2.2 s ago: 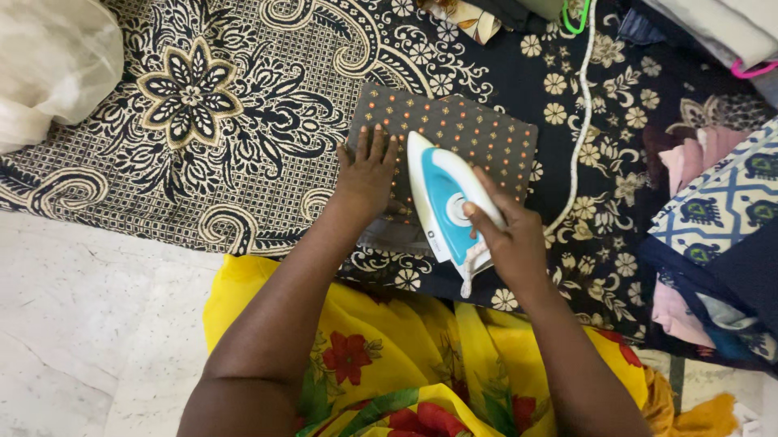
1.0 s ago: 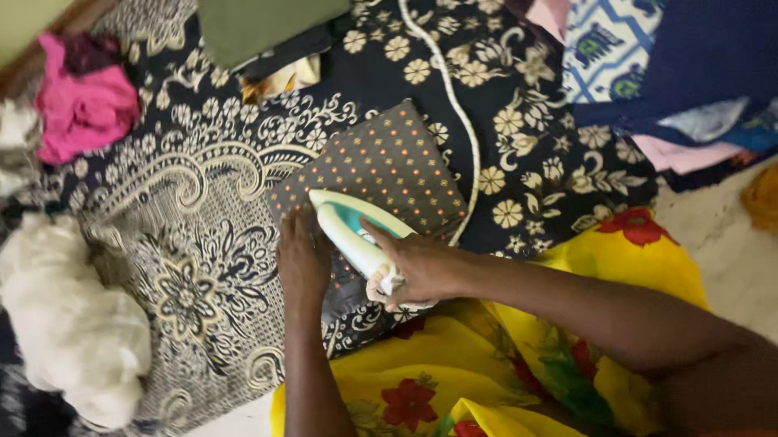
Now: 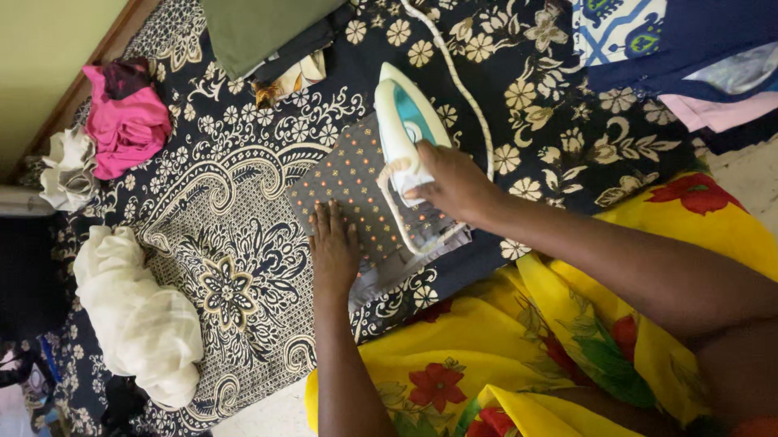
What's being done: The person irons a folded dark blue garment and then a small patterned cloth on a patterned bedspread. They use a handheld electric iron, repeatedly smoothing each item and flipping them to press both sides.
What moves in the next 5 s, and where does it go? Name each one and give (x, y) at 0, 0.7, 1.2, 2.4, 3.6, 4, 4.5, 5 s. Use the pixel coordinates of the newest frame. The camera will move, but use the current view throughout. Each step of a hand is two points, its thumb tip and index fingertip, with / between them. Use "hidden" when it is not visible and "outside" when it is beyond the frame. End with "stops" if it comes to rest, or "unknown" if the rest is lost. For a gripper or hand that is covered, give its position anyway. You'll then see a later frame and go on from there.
white and teal electric iron: (408, 131) (397, 133) (365, 217) (400, 116) (388, 156) (351, 244) (434, 117) (476, 74)
folded grey cloth with orange dots: (377, 203) (377, 203) (377, 203) (377, 203) (377, 203) (377, 203) (377, 203) (360, 205)
left hand: (352, 226)/(331, 202) (346, 227)/(323, 205) (333, 230)/(315, 207) (325, 237)/(305, 215) (321, 232)/(303, 216) (323, 235)/(299, 219) (325, 220)/(301, 225) (306, 217)/(299, 208)
right hand: (407, 197)/(416, 168) (401, 196)/(410, 165) (398, 265)/(392, 236) (413, 171)/(430, 130) (407, 210)/(418, 185) (400, 283)/(396, 256) (457, 168)/(473, 128) (521, 112)/(529, 26)

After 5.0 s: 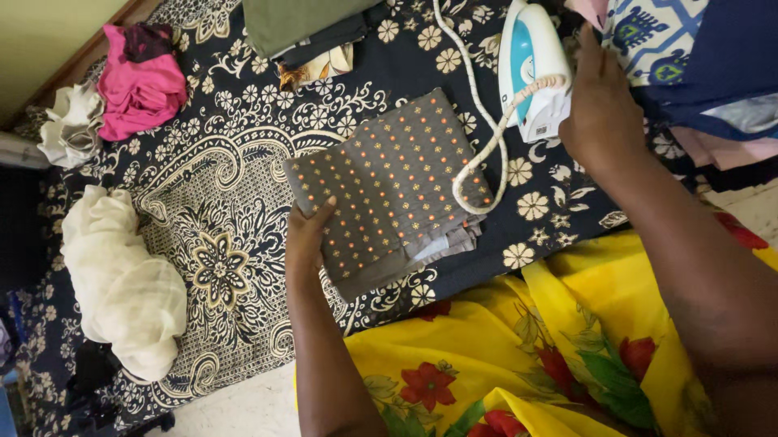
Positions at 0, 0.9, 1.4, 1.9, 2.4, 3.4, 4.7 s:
white and teal electric iron: (535, 70) (535, 70) (535, 70) (541, 61) (491, 99) (443, 171) (429, 136)
folded grey cloth with orange dots: (387, 193) (354, 294) (380, 169) (381, 179) stops
left hand: (333, 198)/(325, 189) (299, 336)/(302, 288) (292, 236)/(305, 221) (436, 223)/(424, 186) (425, 229)/(433, 208) (449, 246)/(448, 239) (436, 248)/(446, 234)
right hand: (563, 118)/(586, 31) (433, 234)/(413, 221) (446, 203)/(434, 182) (541, 68)/(589, 41) (523, 105)/(534, 92) (455, 174)/(488, 166) (433, 134)/(465, 122)

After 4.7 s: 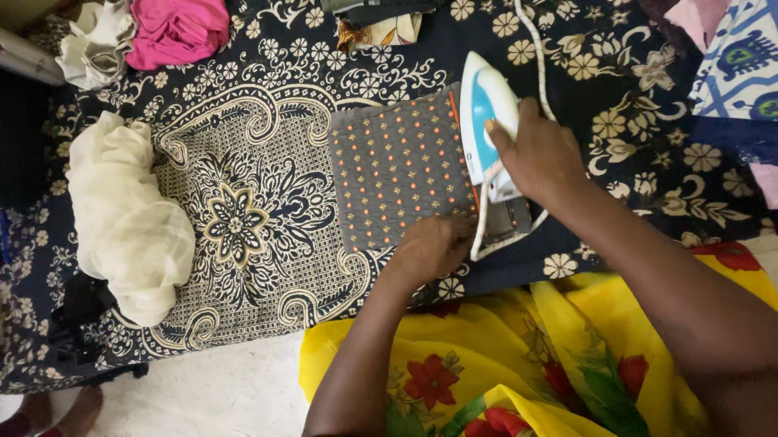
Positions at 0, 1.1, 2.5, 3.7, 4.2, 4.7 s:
white and teal electric iron: (492, 127) (474, 162) (442, 175) (456, 169) (428, 173) (448, 168)
left hand: (469, 244)/(480, 231) (432, 219)/(430, 208) (422, 178)/(422, 181) (502, 245)/(444, 224) (421, 230)/(406, 200) (480, 188)/(440, 174)
right hand: (491, 128)/(523, 122) (482, 150)/(481, 156) (451, 172)/(447, 183) (492, 211)/(479, 174) (523, 258)/(504, 227) (534, 226)/(548, 226)

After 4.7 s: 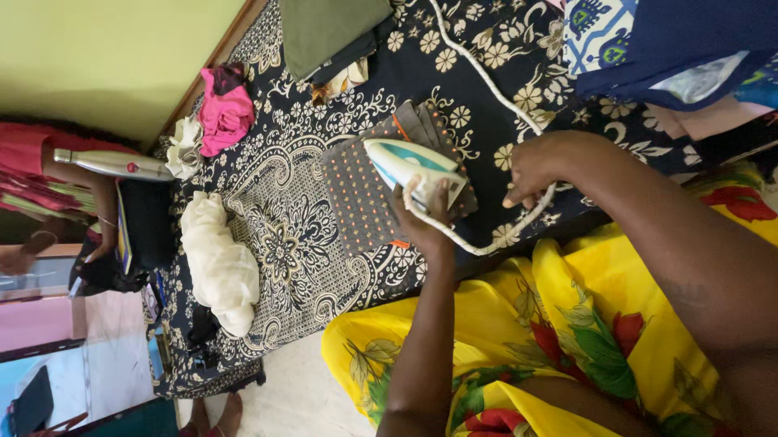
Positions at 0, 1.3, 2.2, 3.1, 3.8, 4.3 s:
white and teal electric iron: (416, 172) (446, 143) (412, 161) (378, 198) (359, 195) (439, 162)
left hand: (443, 184)/(407, 179) (458, 172)/(451, 174) (427, 180)/(423, 185) (390, 211)/(379, 218) (372, 210)/(365, 213) (476, 214)/(452, 186)
right hand: (510, 207)/(532, 204) (486, 208)/(494, 191) (477, 182)/(497, 177) (492, 157)/(488, 129) (442, 168)/(425, 135) (418, 174)/(436, 147)

